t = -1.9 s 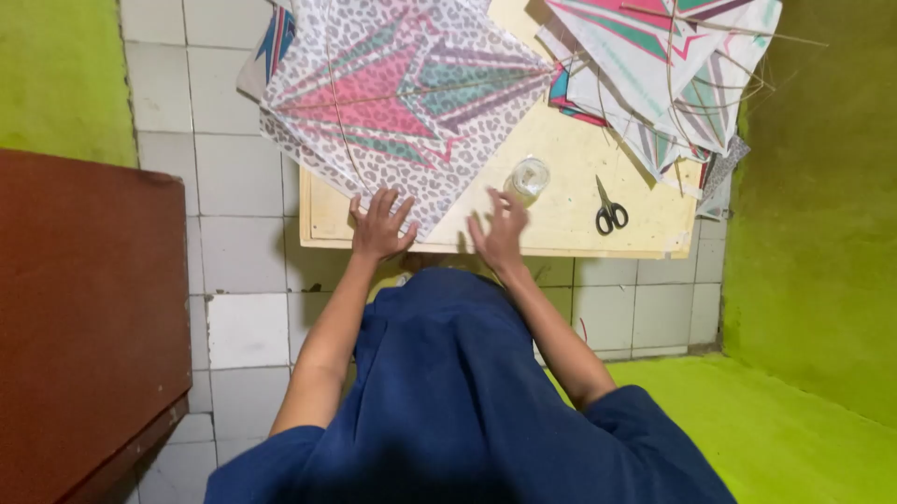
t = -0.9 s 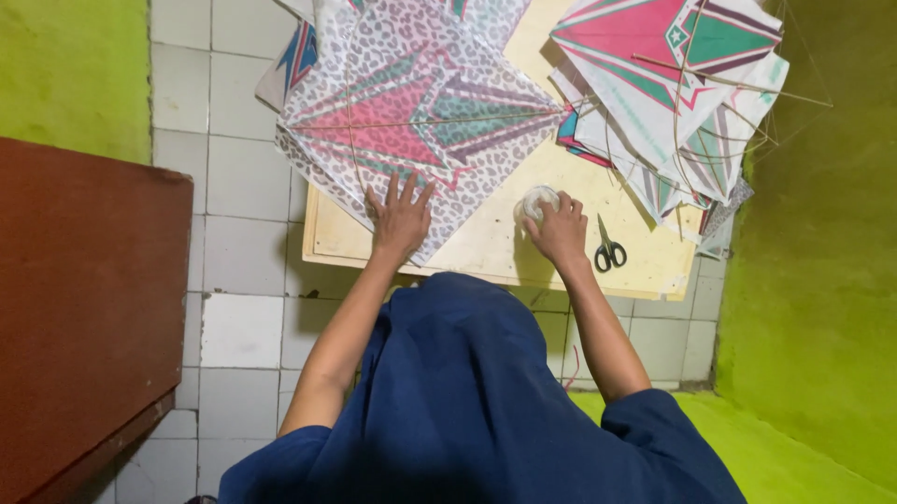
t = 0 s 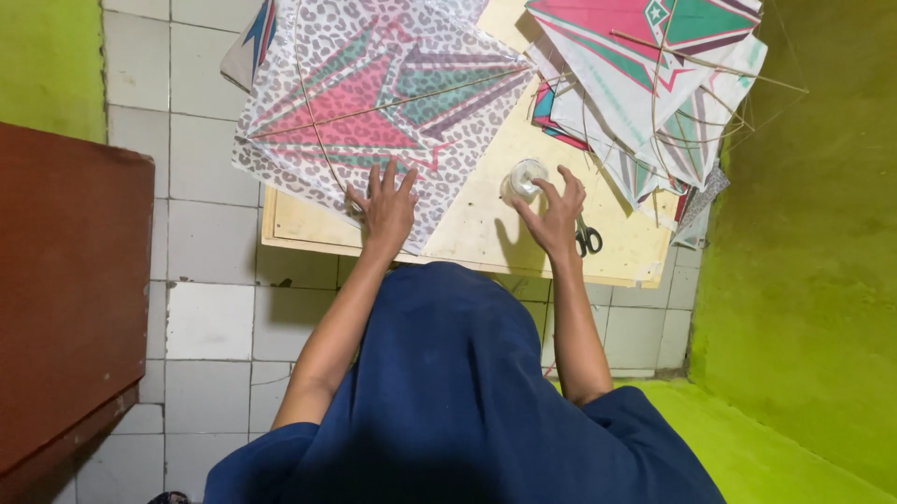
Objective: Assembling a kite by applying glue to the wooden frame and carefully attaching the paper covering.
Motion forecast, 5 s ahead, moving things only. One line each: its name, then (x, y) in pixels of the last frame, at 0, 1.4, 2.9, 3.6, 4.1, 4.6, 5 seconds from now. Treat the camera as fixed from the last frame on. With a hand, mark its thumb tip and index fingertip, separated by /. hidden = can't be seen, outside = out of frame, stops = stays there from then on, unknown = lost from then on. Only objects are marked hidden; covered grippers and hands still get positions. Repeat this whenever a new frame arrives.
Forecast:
left hand: (414, 198)/(415, 174) (412, 212)/(420, 181) (413, 183)/(443, 166) (408, 187)/(439, 162) (416, 184)/(450, 161) (425, 174)/(460, 155) (425, 172)/(461, 150)
right hand: (514, 199)/(534, 183) (441, 227)/(440, 209) (512, 204)/(519, 189) (519, 200)/(527, 177) (472, 226)/(463, 194) (461, 218)/(448, 189) (461, 206)/(451, 188)

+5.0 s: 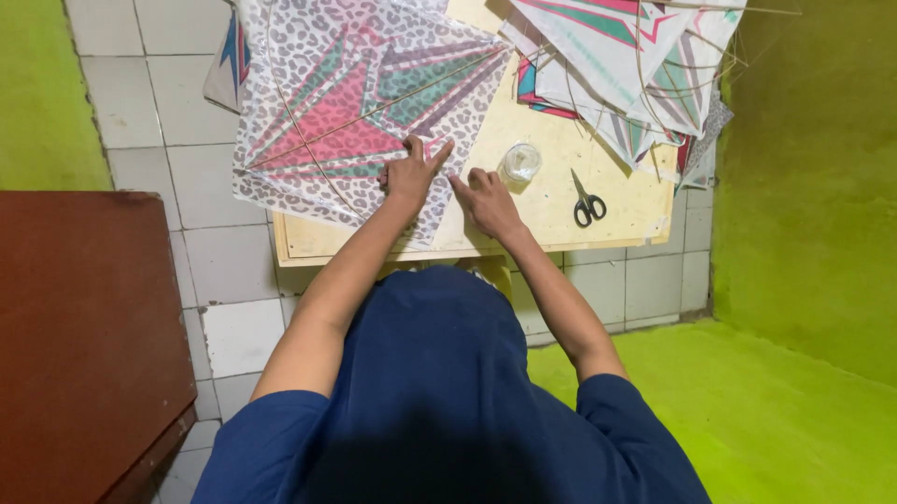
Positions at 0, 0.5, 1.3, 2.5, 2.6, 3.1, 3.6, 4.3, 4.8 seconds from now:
left hand: (421, 169)/(453, 141) (408, 180)/(434, 133) (399, 163)/(426, 112) (402, 153)/(429, 117) (402, 154)/(433, 114) (420, 139)/(438, 116) (413, 144)/(436, 114) (402, 160)/(429, 114) (402, 157)/(429, 115)
right hand: (462, 196)/(449, 179) (470, 191)/(451, 173) (492, 190)/(482, 169) (509, 179)/(517, 165) (509, 178)/(516, 162) (503, 177)/(515, 168) (485, 178)/(499, 167) (502, 185)/(505, 165) (500, 182)/(504, 164)

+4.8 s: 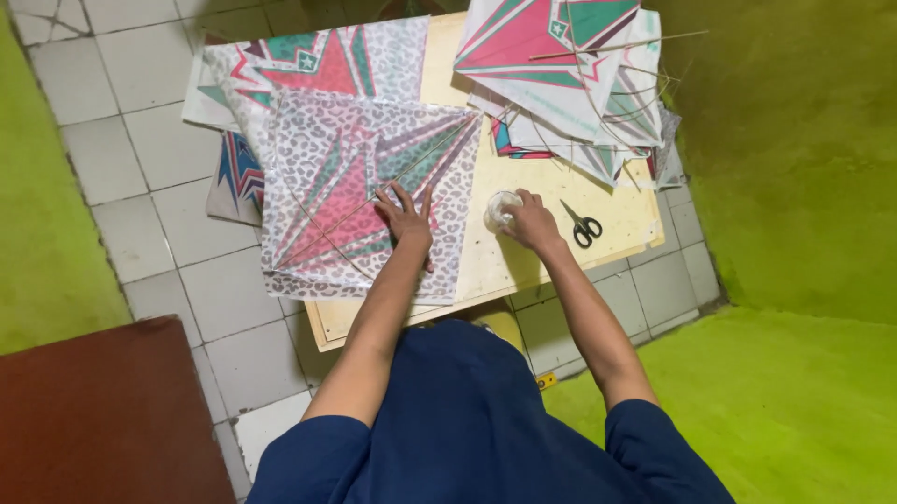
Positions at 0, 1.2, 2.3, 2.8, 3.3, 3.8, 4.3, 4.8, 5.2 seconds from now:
left hand: (417, 228)/(432, 188) (424, 234)/(435, 185) (423, 222)/(438, 191) (415, 240)/(436, 190) (422, 268)/(428, 193) (415, 266)/(430, 197) (414, 256)/(428, 198) (406, 265)/(428, 199) (404, 268)/(431, 200)
right hand: (503, 229)/(503, 214) (492, 224)/(514, 187) (464, 253)/(456, 230) (462, 250)/(457, 232) (465, 235)/(463, 219) (507, 211)/(517, 197) (493, 195)/(504, 183) (493, 204)/(506, 199) (499, 206)/(511, 201)

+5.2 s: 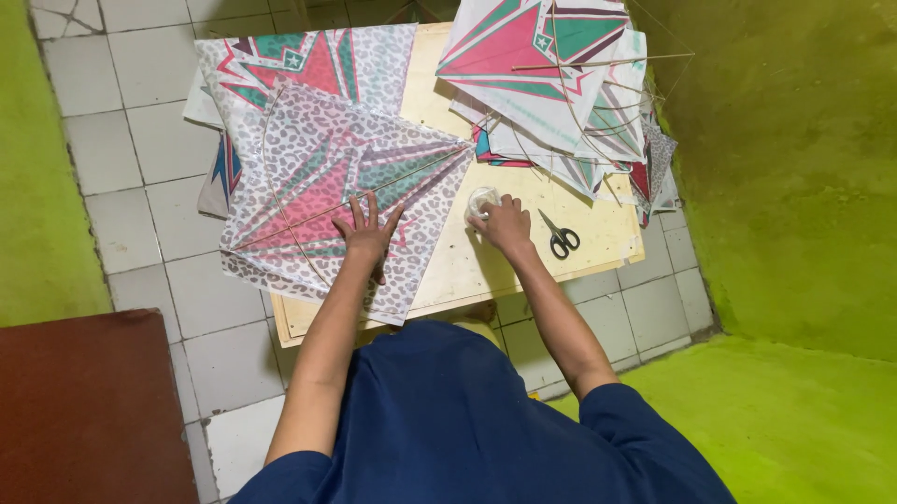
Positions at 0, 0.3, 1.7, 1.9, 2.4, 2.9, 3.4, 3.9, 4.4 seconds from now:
left hand: (370, 275)/(400, 208) (372, 269)/(401, 208) (386, 277)/(392, 201) (389, 277)/(392, 198) (390, 276)/(394, 197) (389, 274)/(391, 196) (393, 230)/(385, 173) unknown
right hand: (469, 218)/(482, 213) (468, 218)/(482, 216) (478, 250)/(493, 253) (474, 256)/(488, 256) (470, 257)/(484, 256) (469, 263)/(482, 266) (460, 276)/(472, 281) (445, 270)/(460, 273) (448, 263)/(464, 264)

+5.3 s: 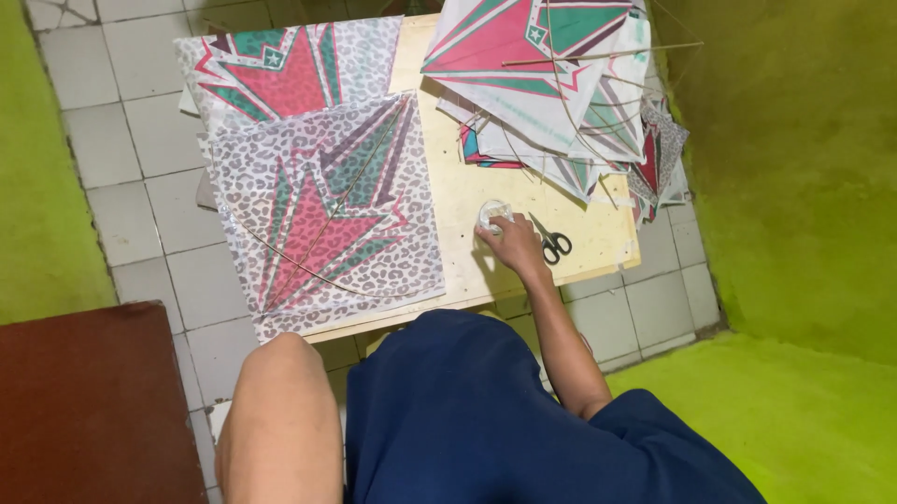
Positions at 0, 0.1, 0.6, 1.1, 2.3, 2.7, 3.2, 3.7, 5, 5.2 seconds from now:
left hand: (82, 452)/(106, 444) (108, 448)/(132, 435) (177, 445)/(197, 420) unknown
right hand: (477, 228)/(490, 224) (480, 224)/(492, 220) (483, 214)/(495, 208) (474, 214)/(487, 209) (471, 230)/(489, 226) (474, 218)/(487, 209) (486, 197)/(481, 176) (463, 217)/(457, 201) (441, 211)/(425, 201) (438, 214)/(425, 204)

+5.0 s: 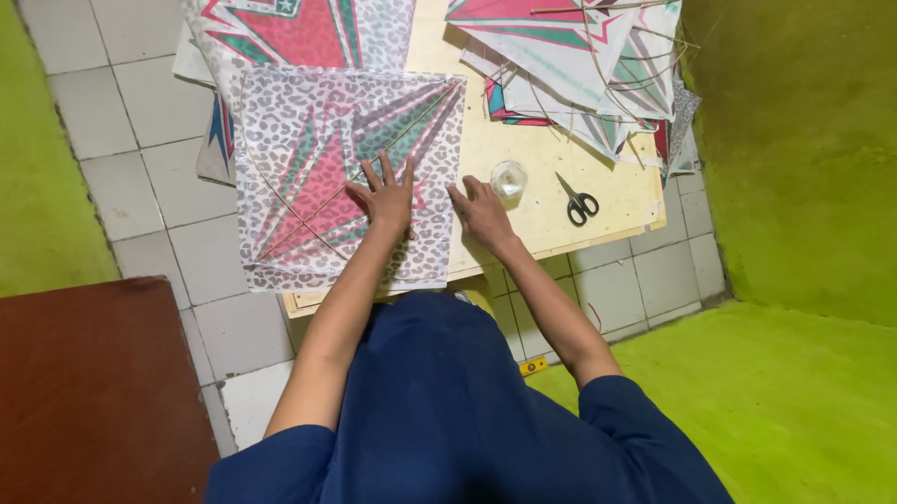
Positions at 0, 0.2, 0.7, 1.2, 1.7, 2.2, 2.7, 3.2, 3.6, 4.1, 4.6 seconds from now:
left hand: (398, 196)/(413, 159) (397, 199)/(411, 158) (400, 201)/(412, 158) (402, 203)/(413, 161) (401, 198)/(416, 160) (398, 196)/(413, 159) (397, 194)/(411, 158) (399, 195)/(410, 159) (422, 234)/(410, 159) (424, 209)/(412, 155) (420, 195)/(415, 150)
right hand: (460, 205)/(446, 190) (457, 208)/(446, 194) (454, 212)/(447, 196) (459, 222)/(448, 201) (457, 214)/(448, 192) (457, 208)/(447, 180) (459, 210)/(446, 176) (506, 205)/(513, 153) (569, 179)/(596, 132) (501, 206)/(507, 185) (504, 203)/(509, 188)

